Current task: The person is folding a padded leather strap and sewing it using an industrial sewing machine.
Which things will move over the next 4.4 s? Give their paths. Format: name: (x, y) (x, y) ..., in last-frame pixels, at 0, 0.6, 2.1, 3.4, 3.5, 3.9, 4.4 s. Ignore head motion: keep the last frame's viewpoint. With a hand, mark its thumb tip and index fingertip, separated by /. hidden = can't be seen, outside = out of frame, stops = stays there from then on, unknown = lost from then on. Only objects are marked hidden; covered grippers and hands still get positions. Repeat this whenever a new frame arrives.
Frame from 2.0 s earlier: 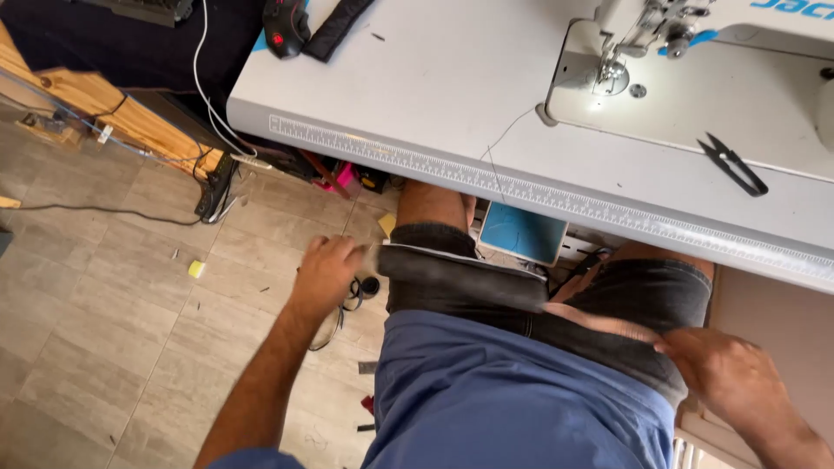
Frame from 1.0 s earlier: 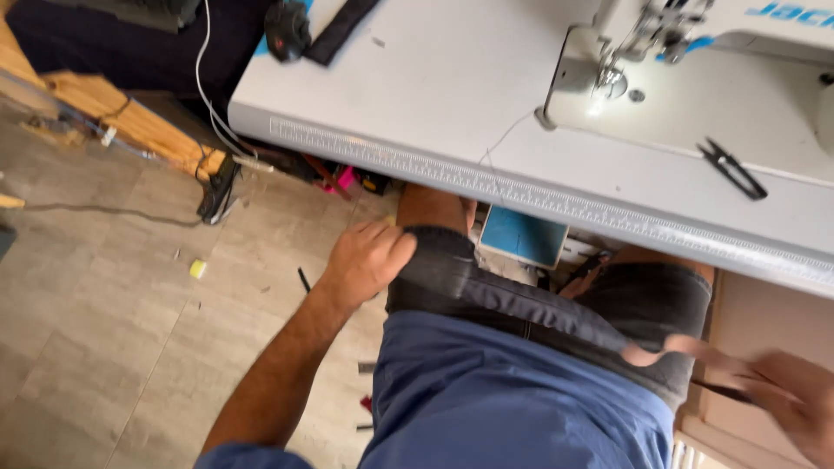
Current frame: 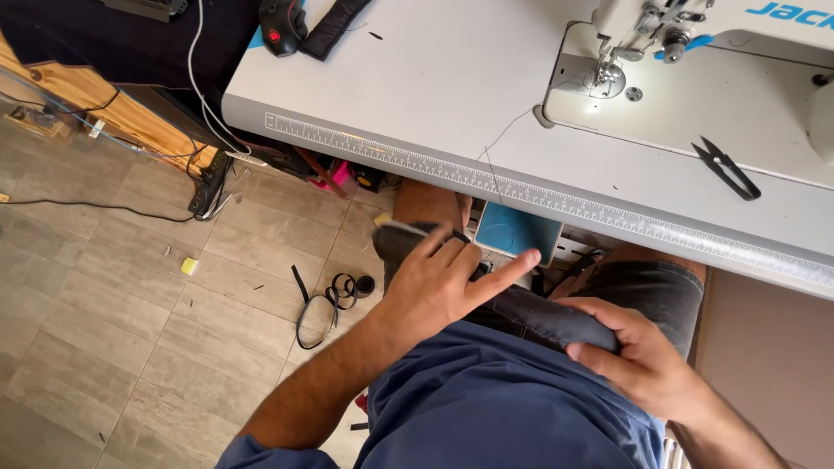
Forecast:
black padded strap: (519, 307) (518, 316) (440, 259) (438, 264) (441, 260) (450, 262) (454, 262)
brown webbing strip: hidden hidden (587, 287) (603, 345) (590, 337) (565, 317) (564, 307)
black thread snips: (727, 169) (727, 169) (727, 169) (696, 187) (655, 244) (592, 264) (586, 263)
left hand: (507, 281)/(517, 246) (441, 280)/(475, 249) (541, 279)/(553, 239) (538, 267)/(514, 291) (543, 265)/(515, 291) (556, 272)/(545, 279) (555, 279)/(542, 296)
right hand: (575, 350)/(551, 307) (642, 358)/(617, 325) (580, 302)/(579, 254) (688, 198)/(686, 191) (643, 238)/(634, 230) (585, 284)/(593, 240) (576, 277)/(585, 244)

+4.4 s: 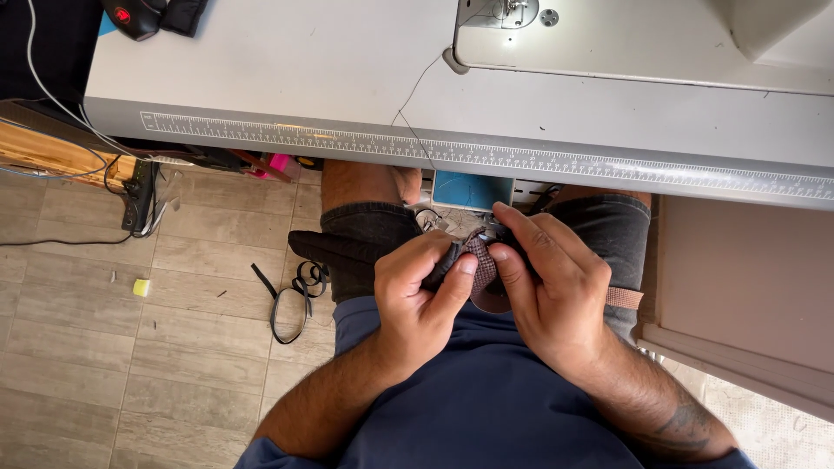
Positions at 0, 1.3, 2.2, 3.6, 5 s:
brown webbing strip: (486, 284) (480, 287) (474, 292) (482, 297) (484, 303)
black thread snips: (496, 234) (515, 256) (527, 265) (507, 278) (503, 265)
left hand: (470, 256)/(465, 273) (463, 269)/(467, 250) (456, 272)/(461, 259) (467, 280)/(474, 260) (468, 276)/(477, 266)
right hand: (497, 246)/(502, 206) (489, 270)/(500, 233) (507, 275)/(514, 245) (499, 285)/(509, 253) (492, 274)/(503, 244)

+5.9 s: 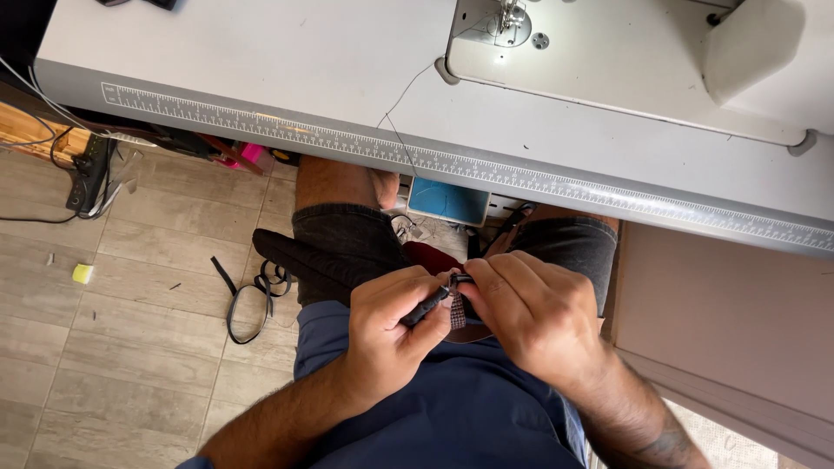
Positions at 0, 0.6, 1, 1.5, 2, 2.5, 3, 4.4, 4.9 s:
brown webbing strip: (460, 319) (460, 320) (459, 317) (585, 319) (461, 315) (455, 319) (455, 319) (451, 316) (581, 314)
left hand: (450, 294)/(449, 296) (452, 282)/(445, 302) (451, 286)/(457, 274) (455, 297)/(458, 272) (451, 293)/(460, 278) (450, 287)/(450, 294) (449, 286)/(452, 292) (441, 284)/(452, 285) (445, 297)/(454, 273)
right hand: (458, 285)/(473, 267) (466, 288)/(477, 259) (461, 286)/(472, 256) (461, 292)/(467, 263) (477, 284)/(481, 263) (463, 292)/(473, 262) (457, 292)/(468, 260) stops

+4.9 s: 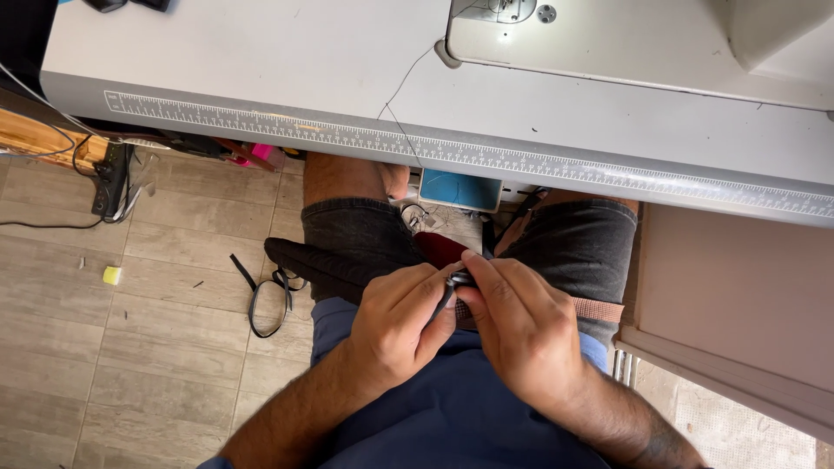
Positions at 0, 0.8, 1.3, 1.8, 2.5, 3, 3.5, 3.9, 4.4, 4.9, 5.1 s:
brown webbing strip: (597, 310) (485, 300) (491, 308) (467, 291) (464, 297) (461, 299) (467, 305) (469, 309) (475, 313) (472, 310) (469, 308)
black thread snips: (465, 278) (523, 284) (530, 289) (515, 285) (493, 275) (490, 276) (487, 274) (472, 278) (474, 282) (484, 285) (481, 282)
left hand: (452, 295)/(461, 269) (454, 269)/(459, 255) (442, 262)/(454, 256) (451, 271)/(448, 288) (452, 277)/(447, 310) (451, 277)/(445, 306) (458, 281)/(462, 282) (457, 284)/(454, 287) (463, 292)/(463, 297) (461, 294)/(462, 290) (461, 293)/(463, 287)
right hand: (463, 290)/(470, 255) (486, 286)/(514, 264) (490, 290)/(515, 274) (477, 296)/(507, 266) (478, 282)/(493, 254) (477, 284)/(492, 256) (473, 281)/(489, 254) (466, 286)/(477, 257) (478, 284)/(480, 272) (477, 294)/(488, 266) (475, 291)/(485, 265)

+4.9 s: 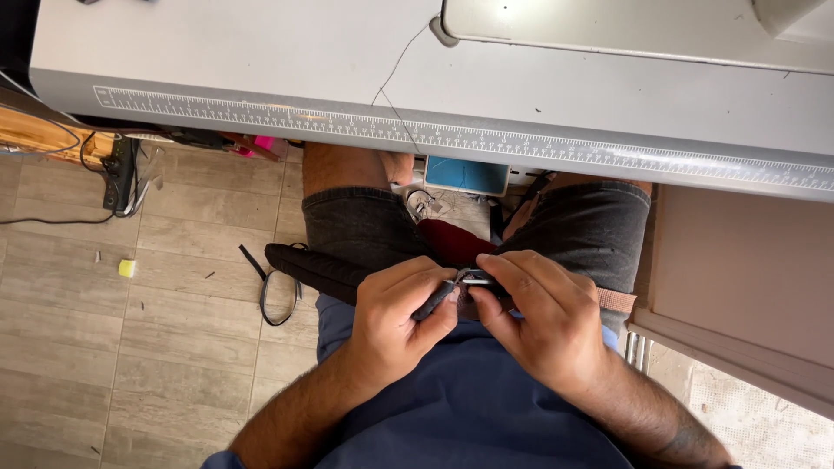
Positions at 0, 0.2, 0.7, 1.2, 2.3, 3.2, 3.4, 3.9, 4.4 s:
brown webbing strip: (469, 306) (466, 304) (600, 300) (610, 301) (608, 295) (508, 296) (500, 245) (484, 248) (514, 242)
black thread snips: (482, 279) (479, 275) (467, 276) (508, 288) (529, 294) (527, 252) (541, 258) (489, 261) (475, 263)
left hand: (457, 290)/(459, 285) (457, 289)/(460, 281) (453, 280)/(461, 279) (453, 273)/(462, 275) (474, 286)/(456, 291) (470, 280)/(466, 297) (465, 270)/(464, 285) stops
right hand: (475, 289)/(486, 259) (473, 285)/(483, 258) (461, 279)/(466, 258) (462, 292)/(489, 257) (485, 293)/(519, 289) (502, 262)/(503, 241) (513, 262)/(526, 221) (484, 265)/(495, 245) (490, 251)/(490, 245)

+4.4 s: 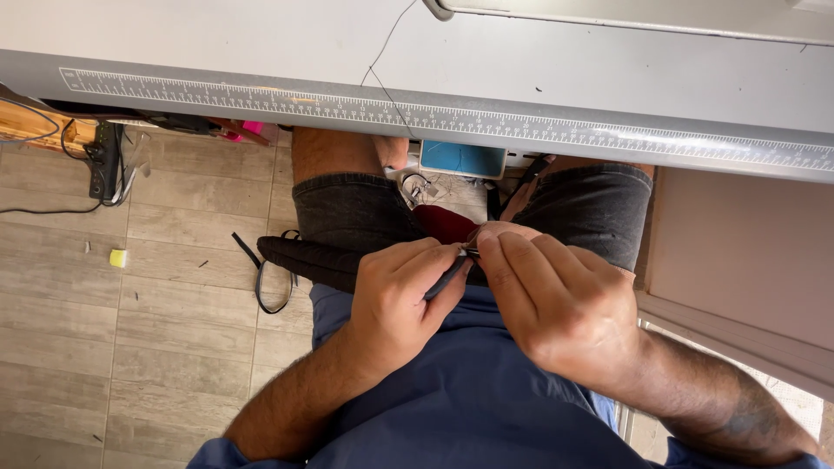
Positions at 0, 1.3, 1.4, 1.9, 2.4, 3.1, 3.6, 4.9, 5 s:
black padded strap: (345, 268) (349, 268) (349, 268) (349, 265) (345, 260) (316, 277) (323, 264) (334, 259) (332, 257)
brown webbing strip: (515, 231) (532, 232) (535, 233) (631, 270) (514, 260) (606, 291) (475, 250) (489, 250) (489, 247)
black thread snips: (474, 254) (476, 252) (477, 251) (520, 255) (541, 237) (508, 214) (506, 254) (482, 261) (520, 252)
left hand: (464, 257)/(463, 261) (465, 254)/(461, 257) (461, 253)/(461, 256) (471, 259)/(467, 258) (464, 266)/(473, 260) (458, 279)/(456, 276) (455, 274)/(454, 264) (463, 271)/(466, 267) (462, 271)/(463, 269)
right hand: (489, 241)/(490, 235) (490, 241)/(494, 237) (489, 248)/(494, 242) (491, 278)/(503, 232) (503, 244)/(505, 215) (477, 233)/(488, 193) (489, 266)/(505, 217) (486, 269)/(499, 249) (502, 265)/(513, 237)

